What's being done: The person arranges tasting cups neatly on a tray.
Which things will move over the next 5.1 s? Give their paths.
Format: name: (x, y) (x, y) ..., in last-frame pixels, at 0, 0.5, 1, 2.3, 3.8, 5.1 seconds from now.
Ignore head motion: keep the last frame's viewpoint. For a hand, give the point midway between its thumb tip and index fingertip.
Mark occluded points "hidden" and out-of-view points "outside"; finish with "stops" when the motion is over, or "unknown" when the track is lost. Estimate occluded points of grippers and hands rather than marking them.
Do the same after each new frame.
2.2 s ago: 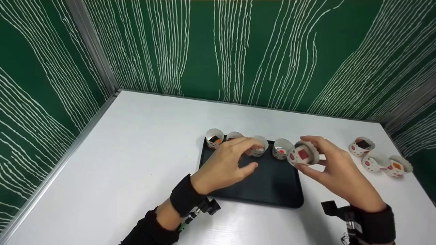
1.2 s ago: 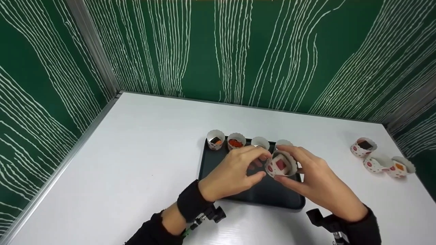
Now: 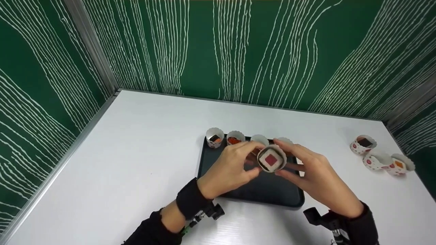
paper cup with red-centered sushi roll: (272, 159) (268, 157) (262, 160) (242, 171) (217, 168) (218, 168)
left hand: (272, 157) (274, 157) (278, 159) (256, 170) (229, 169) (244, 156)
right hand: (284, 157) (286, 159) (284, 164) (290, 168) (290, 169) (308, 152)

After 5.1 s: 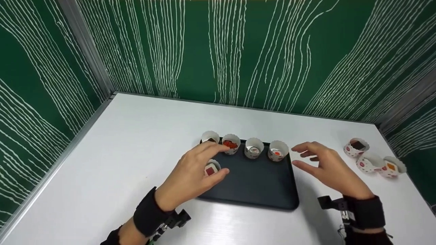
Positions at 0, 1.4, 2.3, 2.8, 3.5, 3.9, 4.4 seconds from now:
paper cup with dark-topped sushi: (356, 148) (356, 148) (342, 147) (342, 146) (337, 136) (333, 136) (322, 141)
left hand: (238, 159) (243, 166) (243, 168) (244, 168) (244, 165) (245, 164) (247, 164)
right hand: (302, 155) (357, 140) (347, 145) (344, 144) (339, 135) (334, 134) (324, 139)

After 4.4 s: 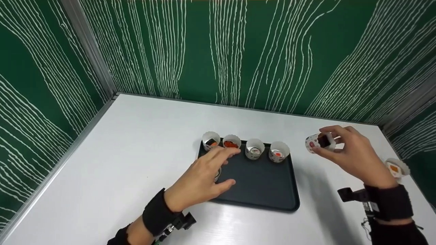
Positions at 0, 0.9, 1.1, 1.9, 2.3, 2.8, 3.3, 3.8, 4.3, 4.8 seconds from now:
paper cup with dark-topped sushi: (320, 142) (302, 156) (300, 159) (285, 170) (278, 173) (274, 175) (270, 173) (265, 173) (262, 176) (259, 178)
left hand: (247, 165) (260, 163) (266, 164) (287, 175) (284, 176) (282, 174) (278, 173) (276, 172) (275, 173) (271, 176)
right hand: (325, 140) (307, 152) (304, 155) (290, 166) (283, 169) (279, 171) (280, 169) (285, 172) (282, 175) (290, 177)

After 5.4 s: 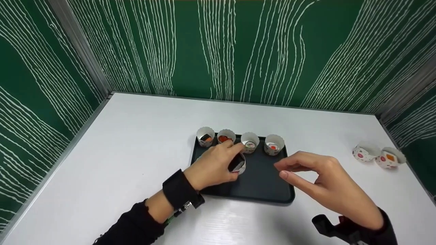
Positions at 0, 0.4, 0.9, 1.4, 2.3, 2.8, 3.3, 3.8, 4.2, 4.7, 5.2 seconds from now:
left hand: (250, 161) (245, 164) (244, 167) (244, 168) (249, 163) (247, 156) (241, 152) (242, 154) (241, 153) (243, 155) (244, 156)
right hand: (287, 172) (287, 172) (286, 172) (286, 172) (285, 171) (284, 170) (285, 169) (302, 153) (333, 142) (364, 140) (367, 147)

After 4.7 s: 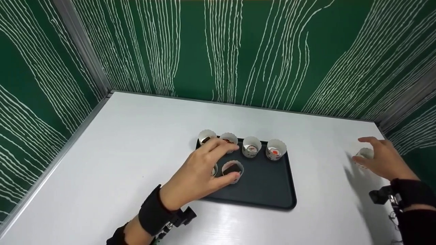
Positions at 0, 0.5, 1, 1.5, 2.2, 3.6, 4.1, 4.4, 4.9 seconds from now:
paper cup with green-centered sushi roll: (366, 157) (366, 157) (361, 157) (353, 156) (348, 158) (330, 157) (310, 163) (300, 167) (288, 170)
left hand: (248, 161) (248, 162) (249, 162) (249, 162) (249, 163) (249, 161) (249, 162) (251, 165) (255, 168)
right hand: (365, 147) (368, 155) (367, 155) (357, 154) (352, 154) (334, 150) (315, 155) (305, 160) (292, 164)

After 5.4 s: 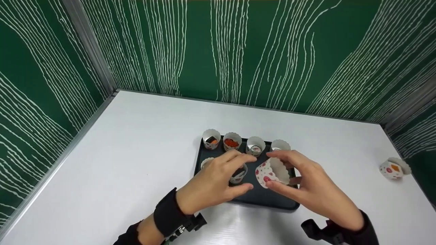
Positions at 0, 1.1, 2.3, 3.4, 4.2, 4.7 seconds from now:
paper cup with green-centered sushi roll: (272, 174) (261, 175) (255, 177) (250, 182) (254, 177) (262, 173)
left hand: (264, 172) (262, 174) (266, 176) (268, 183) (270, 179) (278, 175)
right hand: (275, 168) (269, 171) (275, 178) (273, 185) (298, 182) (308, 182)

